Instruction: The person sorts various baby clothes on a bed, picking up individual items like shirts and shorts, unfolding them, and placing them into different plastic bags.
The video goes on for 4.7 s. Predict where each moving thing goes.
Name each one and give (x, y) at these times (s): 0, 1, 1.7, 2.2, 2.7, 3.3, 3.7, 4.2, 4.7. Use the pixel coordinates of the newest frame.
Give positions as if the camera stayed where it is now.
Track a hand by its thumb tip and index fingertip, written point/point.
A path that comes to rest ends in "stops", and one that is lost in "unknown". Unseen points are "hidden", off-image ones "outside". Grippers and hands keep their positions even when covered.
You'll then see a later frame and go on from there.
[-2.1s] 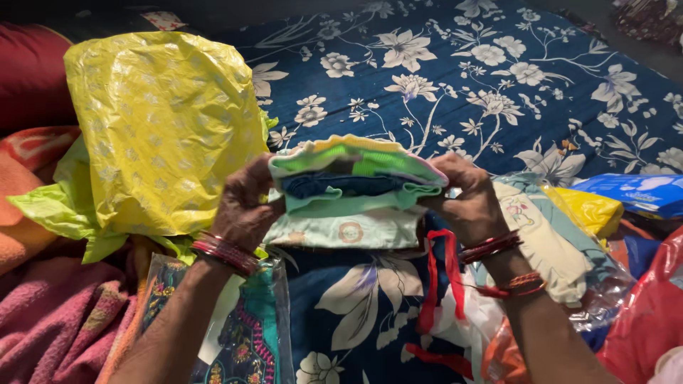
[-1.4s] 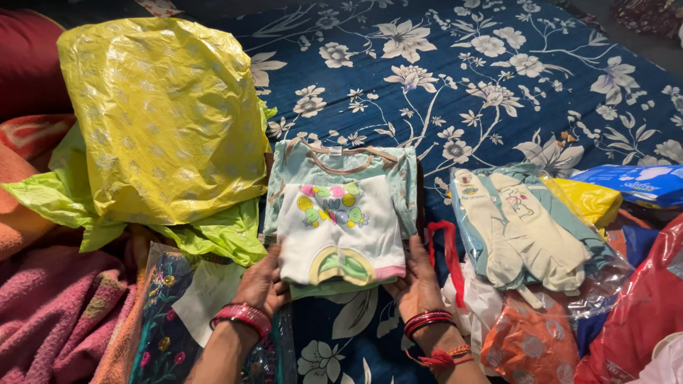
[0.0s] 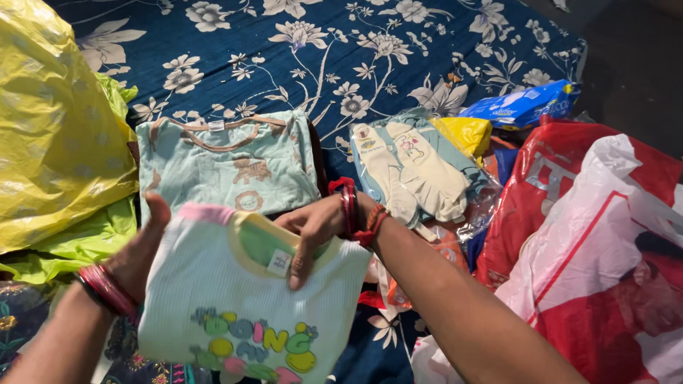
folded baby clothes with white 'Doing My Best' shirt on top: (254, 293) (252, 303) (215, 159) (223, 178) stops
left hand: (157, 199)/(227, 223) (197, 284)/(208, 289) (166, 151)/(125, 125) (223, 200)/(198, 152) (351, 218)/(332, 157) (555, 307)/(547, 226) (563, 286)/(561, 217) (577, 291)/(558, 224) (597, 281)/(569, 217)
right hand: (294, 275)/(265, 264) (287, 281)/(308, 284) (260, 147)/(281, 114) (260, 199)/(267, 156) (407, 202)/(396, 161) (645, 274)/(642, 215) (651, 279)/outside outside outside

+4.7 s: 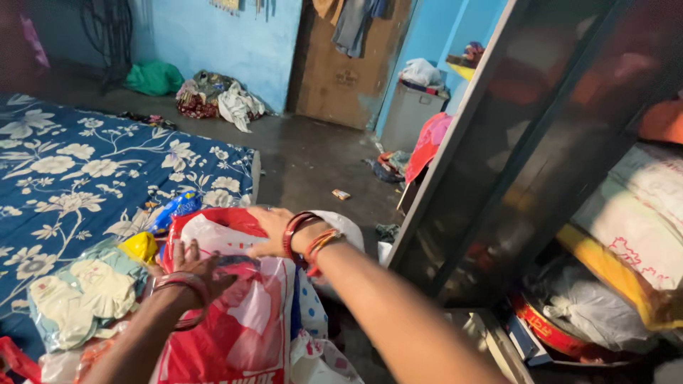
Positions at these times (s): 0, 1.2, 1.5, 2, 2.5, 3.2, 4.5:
white and red Style Ware bag of clothes: (229, 304) (243, 303) (237, 305) (218, 292) (195, 316) (200, 301) (200, 310)
left hand: (232, 280)/(213, 253) (210, 324)/(184, 322) (202, 329)/(196, 309) (164, 345)/(158, 323) (134, 369)/(134, 337) (130, 287)/(131, 265) (151, 281)/(144, 233)
right hand: (250, 262)/(249, 211) (268, 289)/(306, 293) (284, 302)/(287, 295) (269, 314)/(258, 279) (243, 324)/(222, 286) (266, 281)/(248, 269) (246, 297)/(219, 265)

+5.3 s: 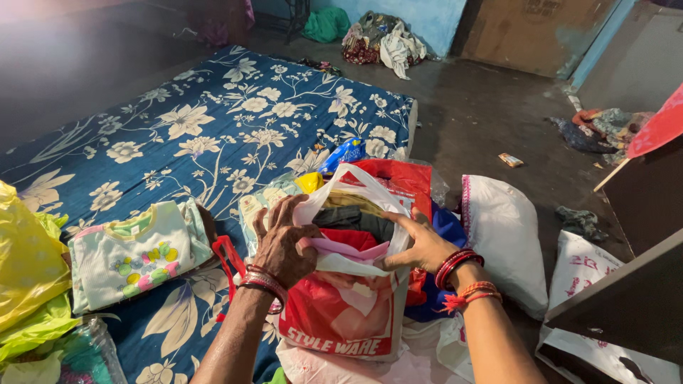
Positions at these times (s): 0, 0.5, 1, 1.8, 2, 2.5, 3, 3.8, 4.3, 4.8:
white and red Style Ware bag of clothes: (344, 275) (342, 278) (343, 278) (335, 270) (343, 269) (332, 251) (261, 242) (239, 157) (251, 171) (251, 171)
red plastic bag with white Hindi lettering: (400, 194) (400, 194) (400, 194) (400, 194) (400, 194) (400, 194) (400, 194) (400, 194) (400, 194) (384, 206)
crumpled cream cloth: hidden hidden hidden hidden hidden hidden (353, 238) (353, 238) (353, 238) (361, 273)
left hand: (307, 256)/(320, 240) (302, 257)/(315, 236) (313, 273)/(332, 247) (277, 251)/(257, 233) (313, 278)/(296, 260) (299, 266)/(299, 262) (224, 235)/(235, 245) (248, 190)/(237, 171) (334, 256)/(326, 233) (330, 260)/(313, 253)
right hand: (385, 268)/(385, 216) (384, 283)/(364, 260) (383, 282)/(372, 248) (394, 258)/(408, 229) (370, 295)/(391, 262) (362, 266)/(370, 259) (310, 285)/(313, 280) (265, 185)/(284, 175) (378, 235)/(422, 220) (398, 249)/(408, 253)

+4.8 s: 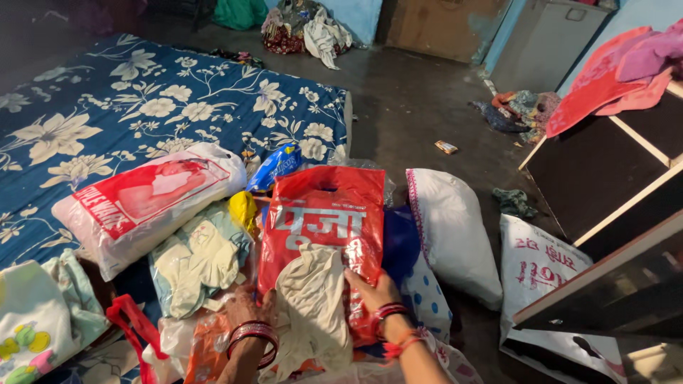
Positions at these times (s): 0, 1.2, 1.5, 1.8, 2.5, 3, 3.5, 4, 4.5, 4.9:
red plastic bag with white Hindi lettering: (323, 247) (255, 175) (255, 175) (257, 164) (218, 201) (157, 195) (192, 246) stops
crumpled cream cloth: (309, 309) (199, 256) (199, 256) (199, 256) (162, 250) (159, 282) (120, 277) stops
royal blue cloth: (399, 245) (399, 245) (310, 234) (287, 189) (285, 165) (307, 198) stops
yellow garment with brown trim: hidden (392, 249) (392, 249) (392, 249) (392, 249) (392, 249) (392, 249) (385, 246) (380, 257) (408, 270)
white cactus-print baby shirt: hidden (347, 185) (347, 185) (347, 185) (347, 185) (347, 185) (321, 250) (336, 241) (381, 208) (415, 192)
left hand: (272, 293)/(250, 287) (258, 273)/(225, 231) (280, 273)/(271, 222) (260, 226)/(243, 214) (211, 245)/(210, 244) (135, 209)/(146, 225) (258, 254)/(255, 250) (327, 277)/(316, 232) (360, 265)/(359, 215) (383, 244)/(379, 188)
right hand: (349, 274)/(361, 273) (301, 256)/(354, 214) (313, 259)/(319, 246) (316, 169)/(329, 157) (298, 213)/(315, 195) (216, 216)/(235, 215) (340, 238)/(353, 230) (348, 248)/(366, 232) (376, 219)/(385, 225) (429, 175)/(439, 187)

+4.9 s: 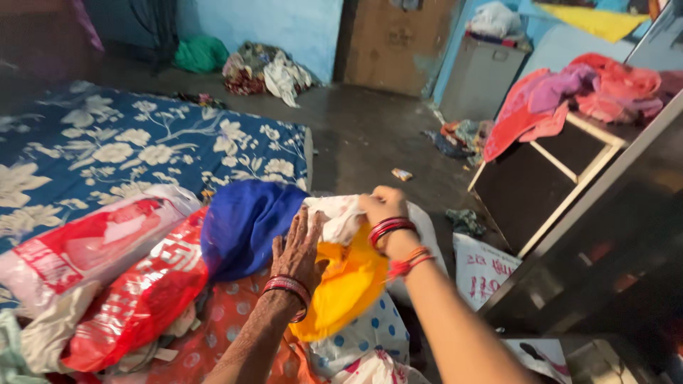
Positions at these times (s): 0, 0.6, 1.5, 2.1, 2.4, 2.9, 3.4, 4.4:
yellow garment with brown trim: (341, 286) (288, 273) (162, 374) (226, 356) outside stops
white cactus-print baby shirt: (336, 217) (260, 181) outside outside outside outside outside outside
left hand: (325, 264)/(317, 215) (226, 219)/(219, 212) outside outside (48, 346)/(26, 309) outside outside outside
right hand: (360, 200)/(368, 210) (329, 124)/(322, 129) (150, 367)/(178, 297) (205, 327)/(221, 274) outside/(24, 350) outside (13, 255)/(19, 261) outside

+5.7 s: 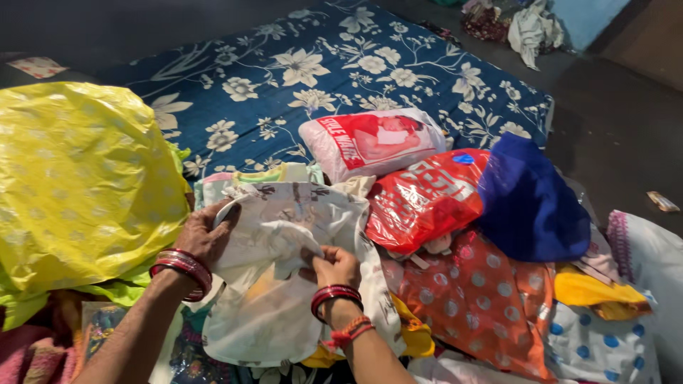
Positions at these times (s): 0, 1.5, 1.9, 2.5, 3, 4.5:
left hand: (240, 214)/(245, 205) (285, 237)/(275, 227) (258, 229)/(253, 228) (183, 202)/(181, 169) (218, 296)/(180, 271) (214, 214)/(220, 228)
right hand: (307, 254)/(312, 252) (330, 240)/(312, 235) (329, 233)/(313, 219) (337, 225)/(323, 209) (299, 276)/(311, 260) (320, 195)/(303, 192)

